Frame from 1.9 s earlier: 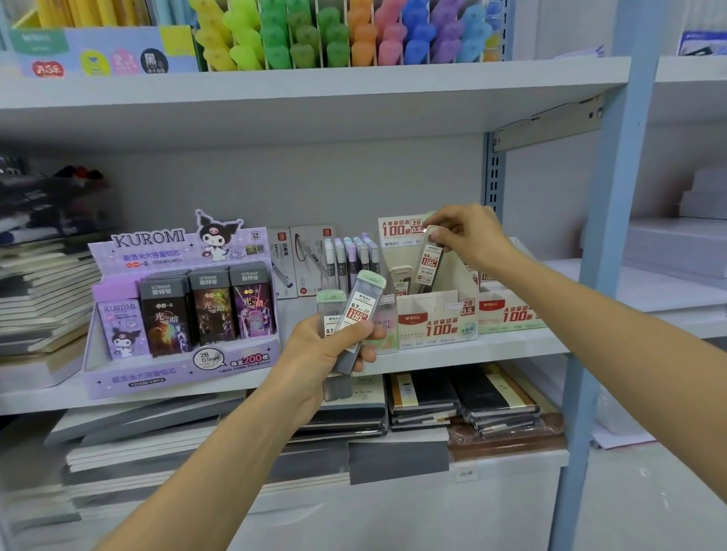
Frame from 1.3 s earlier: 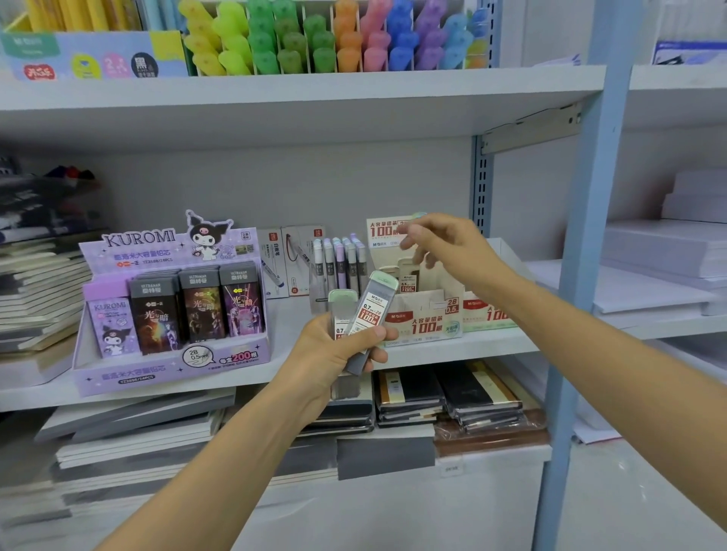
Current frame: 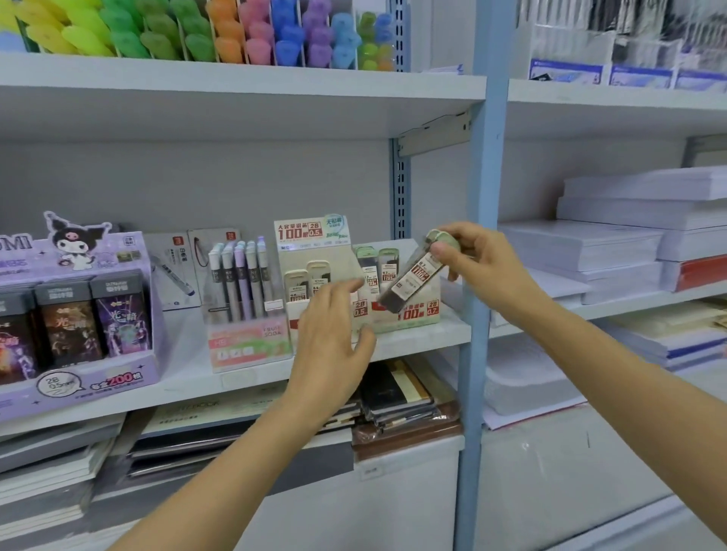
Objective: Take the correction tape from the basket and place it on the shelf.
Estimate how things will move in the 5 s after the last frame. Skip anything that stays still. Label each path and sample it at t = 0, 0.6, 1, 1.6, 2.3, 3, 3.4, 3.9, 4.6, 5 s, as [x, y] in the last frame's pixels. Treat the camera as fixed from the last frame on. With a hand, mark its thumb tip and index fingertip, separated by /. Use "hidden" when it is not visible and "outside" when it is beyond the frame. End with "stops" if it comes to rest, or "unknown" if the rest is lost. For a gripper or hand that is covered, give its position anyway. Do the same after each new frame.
pair of green-capped lead refill cases: [417, 274] [395, 251] [392, 254] [379, 280] hidden hidden hidden hidden hidden hidden
left hand: [370, 320]/[364, 274] [368, 332]/[381, 281] [367, 332]/[380, 281] [338, 348]/[352, 313] outside outside outside outside outside outside
right hand: [431, 247]/[424, 244] [398, 228]/[391, 216] [393, 232]/[391, 219] [380, 264]/[373, 262] outside outside outside outside outside outside

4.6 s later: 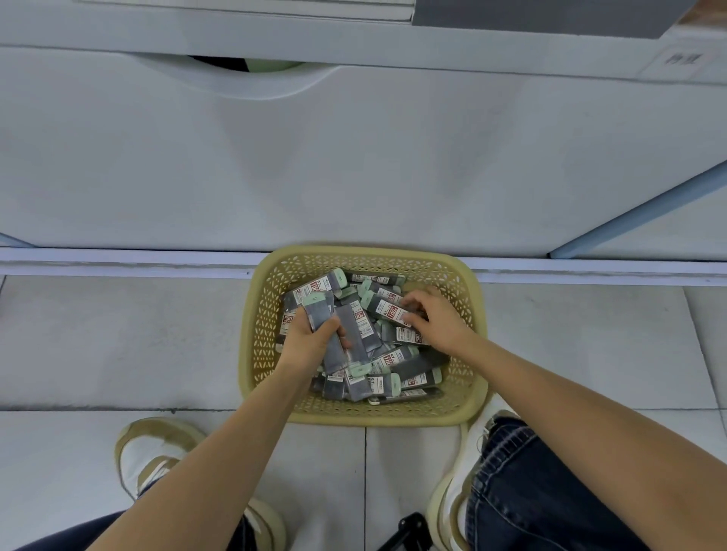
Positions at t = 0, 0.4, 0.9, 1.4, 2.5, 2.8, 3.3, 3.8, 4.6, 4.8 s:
lead refill case with green cap: [326, 332] [321, 315] [284, 323] [315, 338] hidden hidden hidden hidden hidden hidden
lead refill case with green cap: [392, 295] [387, 297] [420, 274] [394, 301] hidden hidden hidden hidden hidden hidden
lead refill case with green cap: [393, 312] [379, 342] [379, 342] [377, 345] hidden hidden hidden hidden hidden hidden
left hand: [337, 318]/[331, 313] [354, 311]/[340, 306] [327, 319]/[310, 315] [357, 333]/[340, 326] unknown
right hand: [403, 314]/[400, 303] [400, 304]/[387, 296] [420, 282]/[416, 273] [386, 319]/[381, 299] unknown

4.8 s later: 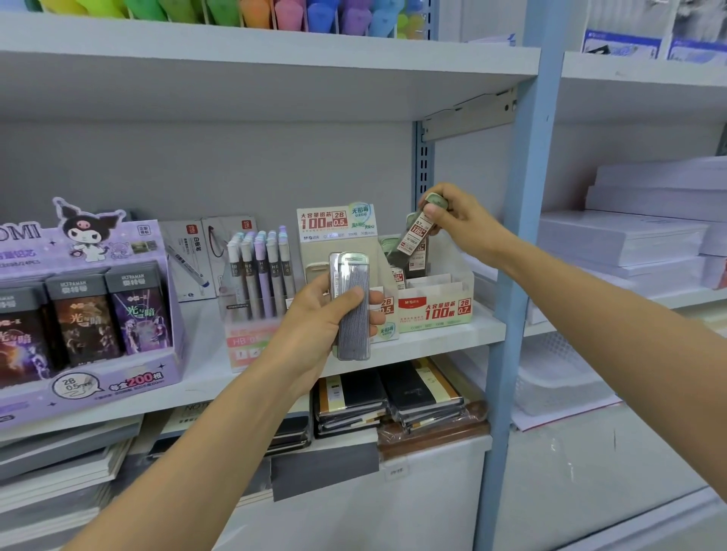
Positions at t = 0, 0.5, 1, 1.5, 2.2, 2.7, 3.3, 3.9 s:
lead refill case with green cap: hidden hidden [335, 289] [334, 337] [306, 356] [296, 318] [336, 362] [431, 298]
lead refill case with green cap: [353, 307] [358, 308] [352, 317] [363, 319] [367, 336] [358, 349] [364, 344] [442, 297]
lead refill case with green cap: [416, 232] [455, 212] [440, 259] hidden hidden hidden hidden hidden
left hand: [360, 286]/[364, 271] [367, 289]/[368, 270] [363, 302]/[361, 280] [347, 312]/[360, 303] [320, 380]/[322, 343] [291, 347]/[278, 307] [343, 325]/[355, 305] [417, 329]/[406, 288]
right hand: [427, 208]/[421, 211] [457, 179]/[454, 182] [441, 224]/[442, 204] [373, 274]/[372, 272] [367, 294]/[351, 273] [362, 304]/[352, 291] [370, 298]/[356, 274] [454, 261]/[439, 267]

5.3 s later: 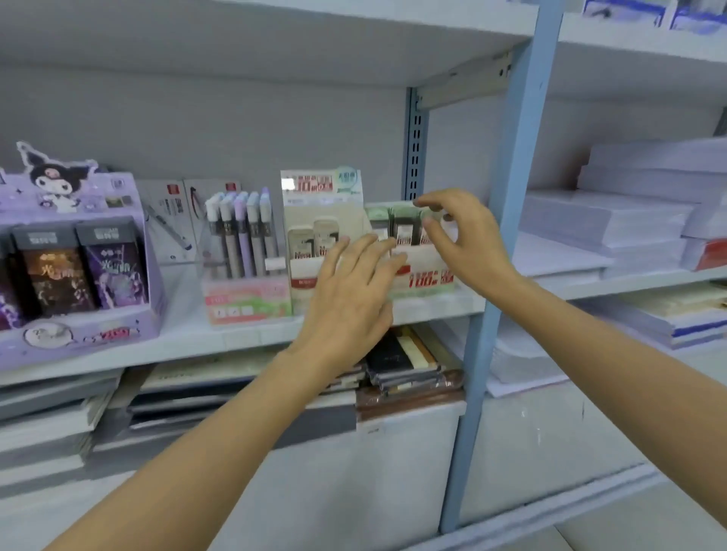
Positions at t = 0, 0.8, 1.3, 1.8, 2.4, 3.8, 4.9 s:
left hand: [387, 296]/[397, 252] outside outside outside outside outside outside
right hand: [426, 216]/[418, 205] outside outside outside outside outside outside

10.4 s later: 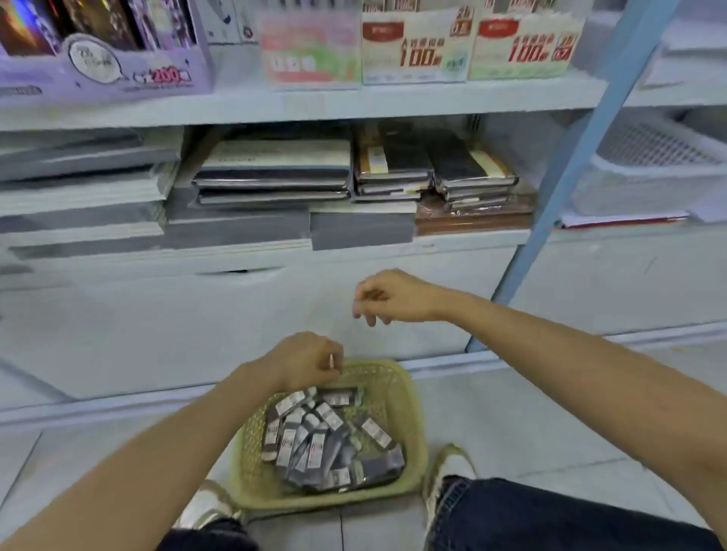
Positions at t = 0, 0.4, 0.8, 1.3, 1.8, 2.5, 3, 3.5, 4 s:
lead refill case with pale cap: [317, 450] [317, 450] [323, 442] [329, 437] [312, 433] [312, 422] [310, 413] [311, 422] [327, 377]
lead refill case with green cap: hidden hidden hidden [366, 422] [321, 434] [319, 427] [317, 414] [319, 421] [338, 378]
lead refill case with green cap: [338, 477] [338, 477] [338, 477] [338, 477] [338, 477] [349, 437] [325, 413] [319, 429] [341, 388]
lead refill case with green cap: hidden [329, 394] [329, 394] [329, 394] [329, 394] [329, 394] [357, 407] [353, 409] [347, 389]
left hand: [339, 369]/[341, 366] [314, 462]/[311, 444] [331, 465]/[312, 441] [326, 451]/[332, 445] [325, 434]/[326, 430] [328, 430]/[323, 430] [340, 429]/[329, 423] [320, 413]/[328, 428] [340, 384]/[350, 377]
right hand: [357, 306]/[362, 316] [369, 453]/[366, 445] [369, 461]/[364, 452] [361, 411]/[356, 403] [351, 429]/[350, 423] [358, 424]/[360, 423] [362, 412]/[351, 399] [359, 406]/[355, 393] [353, 377]/[352, 358]

